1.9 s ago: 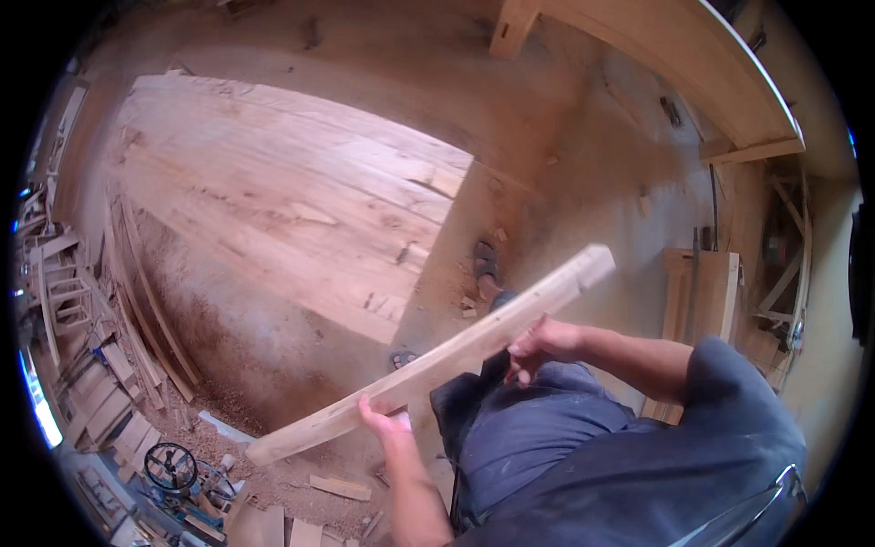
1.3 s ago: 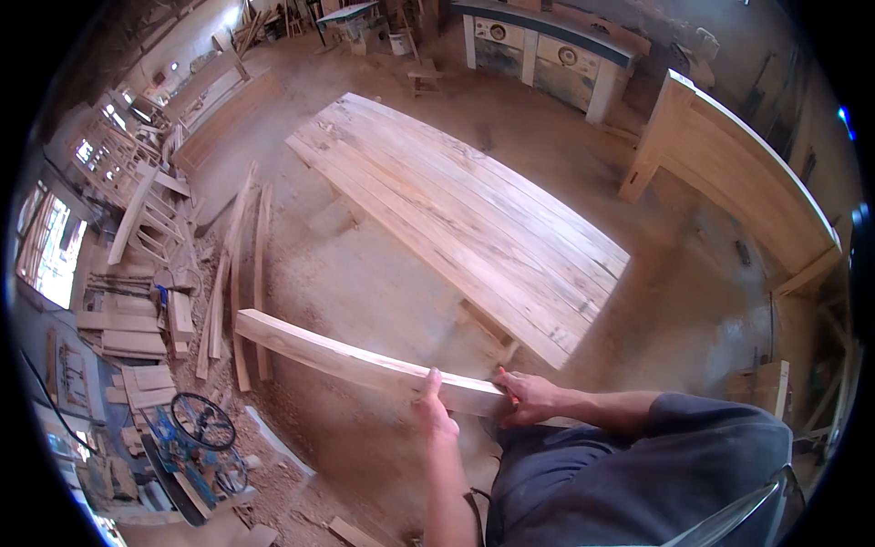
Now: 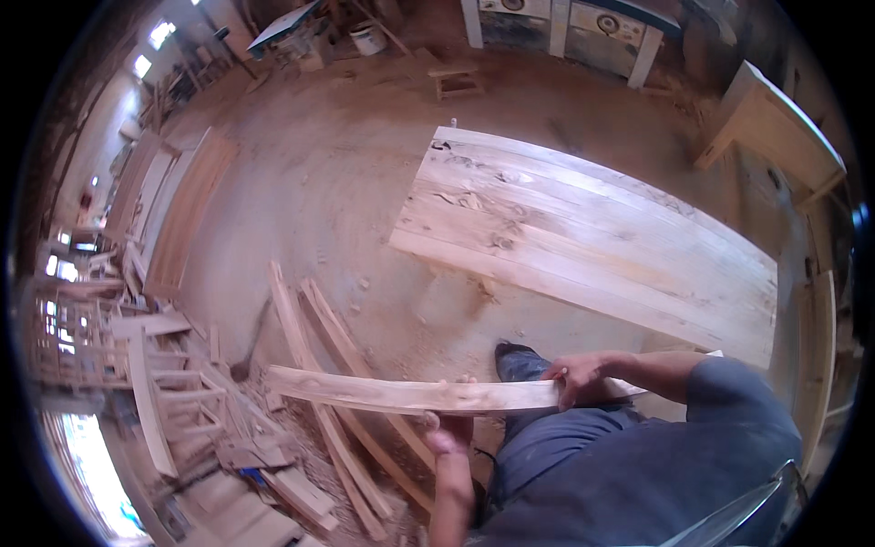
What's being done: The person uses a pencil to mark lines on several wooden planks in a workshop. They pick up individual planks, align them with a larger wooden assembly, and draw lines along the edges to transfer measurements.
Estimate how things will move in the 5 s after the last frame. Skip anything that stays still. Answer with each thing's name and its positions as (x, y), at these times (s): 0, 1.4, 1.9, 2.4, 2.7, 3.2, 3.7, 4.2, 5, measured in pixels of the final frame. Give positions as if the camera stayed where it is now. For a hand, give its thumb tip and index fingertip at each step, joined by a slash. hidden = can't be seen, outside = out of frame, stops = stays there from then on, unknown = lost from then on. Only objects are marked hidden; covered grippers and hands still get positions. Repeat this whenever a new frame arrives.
long wooden plank: (472, 398) (459, 257) (461, 263) (423, 234) (387, 195) (410, 206) (415, 199) stops
red pencil: (561, 376) (400, 284) (405, 292) (376, 264) (372, 243) (380, 292) (355, 273) hidden hidden
left hand: (425, 409)/(441, 381) (439, 181)/(437, 171) (444, 160)/(442, 152) (424, 154)/(430, 155) (395, 164)/(408, 180) (421, 168)/(429, 180) (428, 162)/(434, 178) (434, 163)/(437, 178) (432, 160)/(436, 167)
right hand: (563, 410)/(542, 397) (387, 272)/(406, 290) (391, 278)/(410, 295) (362, 250)/(380, 261) (355, 231)/(372, 239) (373, 283)/(380, 290) (353, 264)/(356, 269) (398, 253)/(401, 254) (395, 252)/(398, 255)

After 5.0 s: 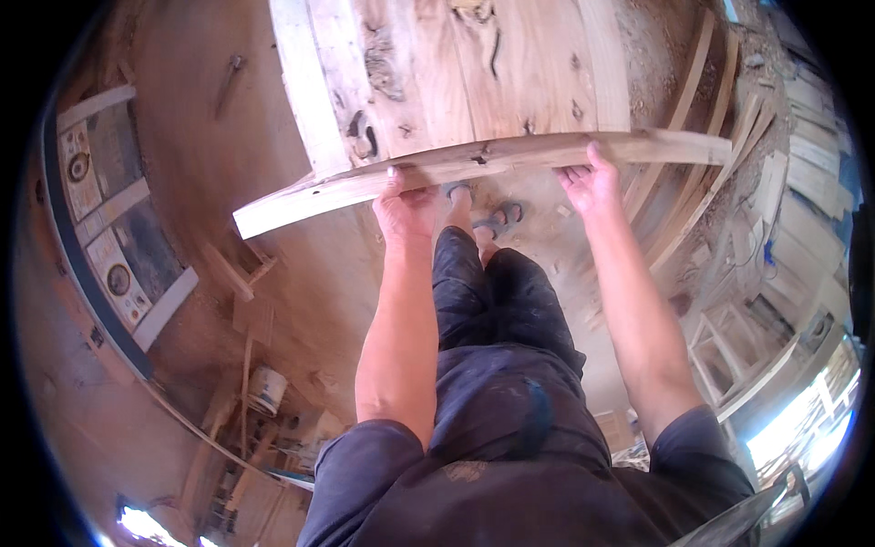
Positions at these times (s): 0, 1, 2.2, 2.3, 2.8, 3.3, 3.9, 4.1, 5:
long wooden plank: (479, 159) (549, 143) (505, 146) (508, 148) (505, 152) (516, 146) (526, 185) (496, 224) (531, 217)
left hand: (390, 169)/(396, 158) (418, 152)/(428, 146) (404, 159)/(420, 150) (409, 161)/(422, 149) (418, 157)/(428, 151) (410, 160)/(421, 152) (414, 195)/(425, 189) (403, 235)/(410, 221) (460, 222)/(461, 174)
right hand: (590, 142)/(576, 143) (572, 138)/(564, 141) (550, 144)/(545, 133) (558, 144)/(551, 135) (566, 148)/(561, 139) (577, 148)/(566, 130) (585, 191)/(576, 171) (647, 260)/(617, 236) (723, 333)/(721, 319)

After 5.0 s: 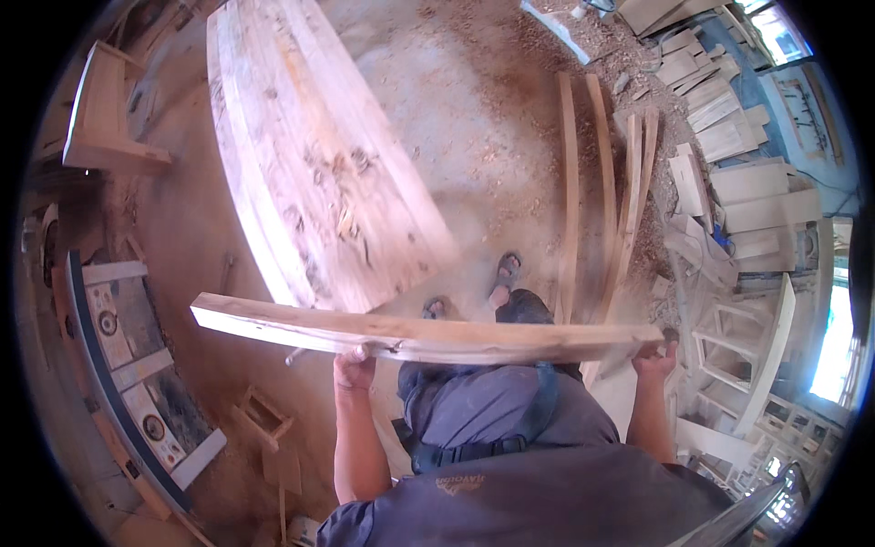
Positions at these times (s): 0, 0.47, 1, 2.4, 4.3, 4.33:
long wooden plank: (424, 341) (478, 229) (464, 165) outside (258, 5) (257, 5)
left hand: (363, 354)/(362, 330) (398, 225)/(400, 212) (366, 197)/(372, 199) outside (221, 27)/(210, 38) (221, 27)/(210, 38)
right hand: (670, 343)/(660, 334) (686, 235)/(675, 230) (626, 101)/(619, 102) outside outside/(267, 3) outside/(267, 2)

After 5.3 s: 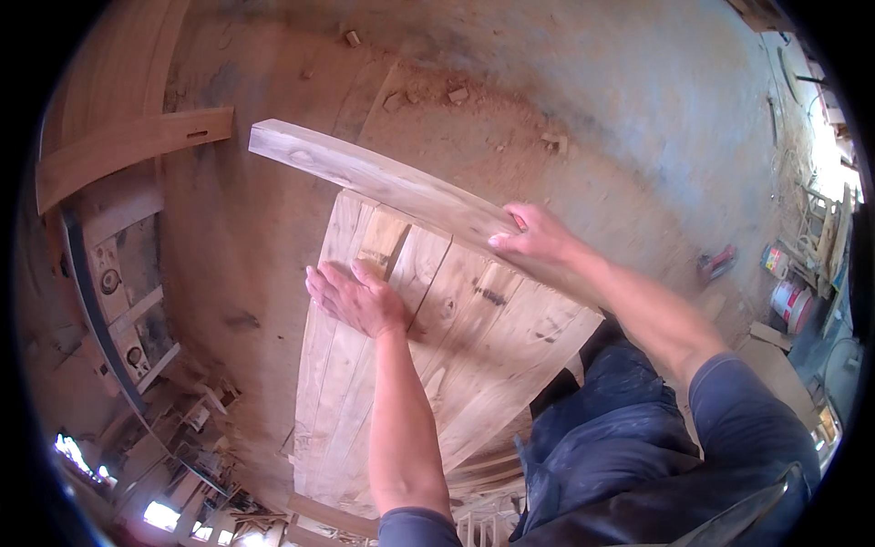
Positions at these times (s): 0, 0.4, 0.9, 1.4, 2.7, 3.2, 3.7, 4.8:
long wooden plank: (472, 219) (459, 215) (444, 208) (446, 206) (449, 213) (501, 207) (530, 229) (490, 227)
red pencil: (520, 220) (504, 217) (488, 210) (491, 207) (479, 204) hidden hidden (536, 218)
left hand: (358, 263)/(322, 263) (356, 265)/(322, 264) (358, 264)/(322, 265) (360, 263)/(322, 262) (352, 261)/(316, 264) (355, 264)/(320, 265) (485, 256)/(475, 214) (397, 265)/(353, 260)
right hand: (493, 244)/(509, 229) (479, 238)/(502, 225) (464, 231)/(485, 217) (463, 230)/(483, 212) (456, 228)/(471, 211) (516, 205)/(512, 219) (562, 222)/(543, 234) (518, 232)/(524, 232)

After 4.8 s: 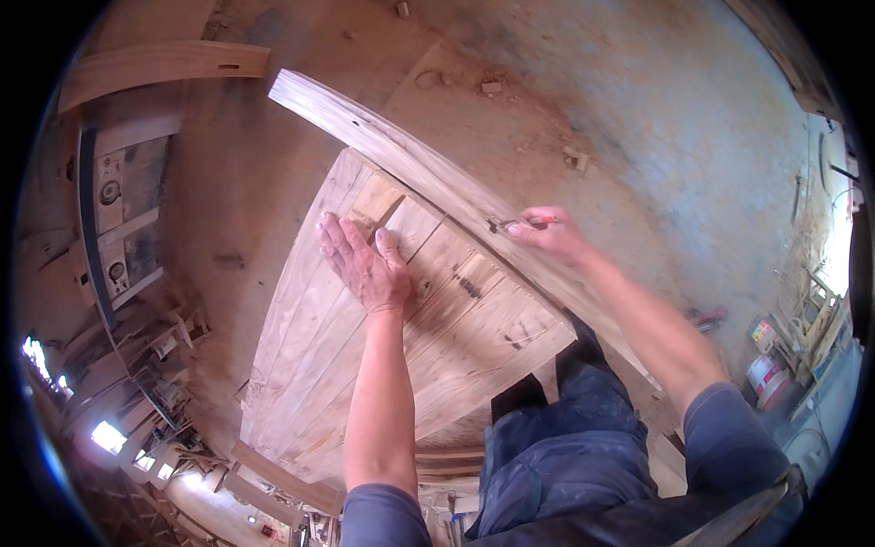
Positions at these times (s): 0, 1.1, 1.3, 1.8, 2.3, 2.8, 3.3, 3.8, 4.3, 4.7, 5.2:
long wooden plank: (485, 219) (453, 196) (451, 197) (458, 201) (457, 202) (553, 205) (506, 375) (371, 512) (359, 510) (304, 508) (287, 481)
red pencil: (533, 222) (493, 197) (489, 197) (501, 202) (504, 202) (598, 222) (480, 384) (402, 465) (362, 500) hidden hidden
left hand: (384, 233)/(343, 219) (403, 231)/(345, 211) (398, 230)/(342, 211) (405, 233)/(350, 213) (405, 233)/(352, 215) (407, 228)/(355, 209) (523, 444)/(506, 401) (379, 530)/(374, 509) (349, 515)/(352, 503) (300, 515)/(296, 502) (272, 481)/(275, 472)
right hand: (512, 231)/(518, 232) (468, 206)/(484, 207) (465, 208)/(480, 206) (471, 210)/(488, 213) (474, 211)/(485, 212) (587, 231)/(585, 233) (562, 424)/(546, 409) (384, 509)/(393, 505) (367, 511)/(362, 492) (318, 512)/(328, 502) (334, 506)/(340, 506)

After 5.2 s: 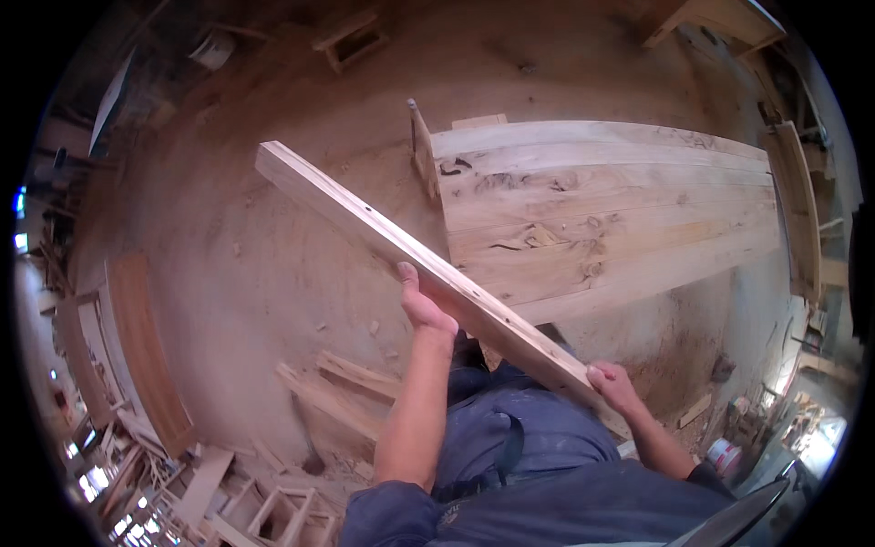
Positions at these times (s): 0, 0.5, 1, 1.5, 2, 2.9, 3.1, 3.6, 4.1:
long wooden plank: (451, 290) (414, 274) (415, 248) (421, 238) (425, 239) (440, 252) (440, 258) (441, 269) (440, 271)
red pencil: hidden hidden (422, 411) (411, 356) (423, 342) (431, 328) (428, 325) (428, 322) (419, 295)
left hand: (402, 267)/(426, 254) (384, 238)/(406, 239) (404, 217)/(419, 229) (418, 187)/(429, 196) (425, 185)/(434, 196) (434, 205)/(440, 208) (435, 201)/(439, 205) (435, 198)/(439, 199) (438, 204)/(442, 206)
right hand: (591, 374)/(589, 382) (499, 402)/(497, 404) (434, 406)/(426, 401) (428, 349)/(421, 338) (448, 340)/(448, 337) (454, 324)/(451, 321) (453, 322)/(449, 319) (446, 323)/(447, 319) (432, 285)/(436, 281)

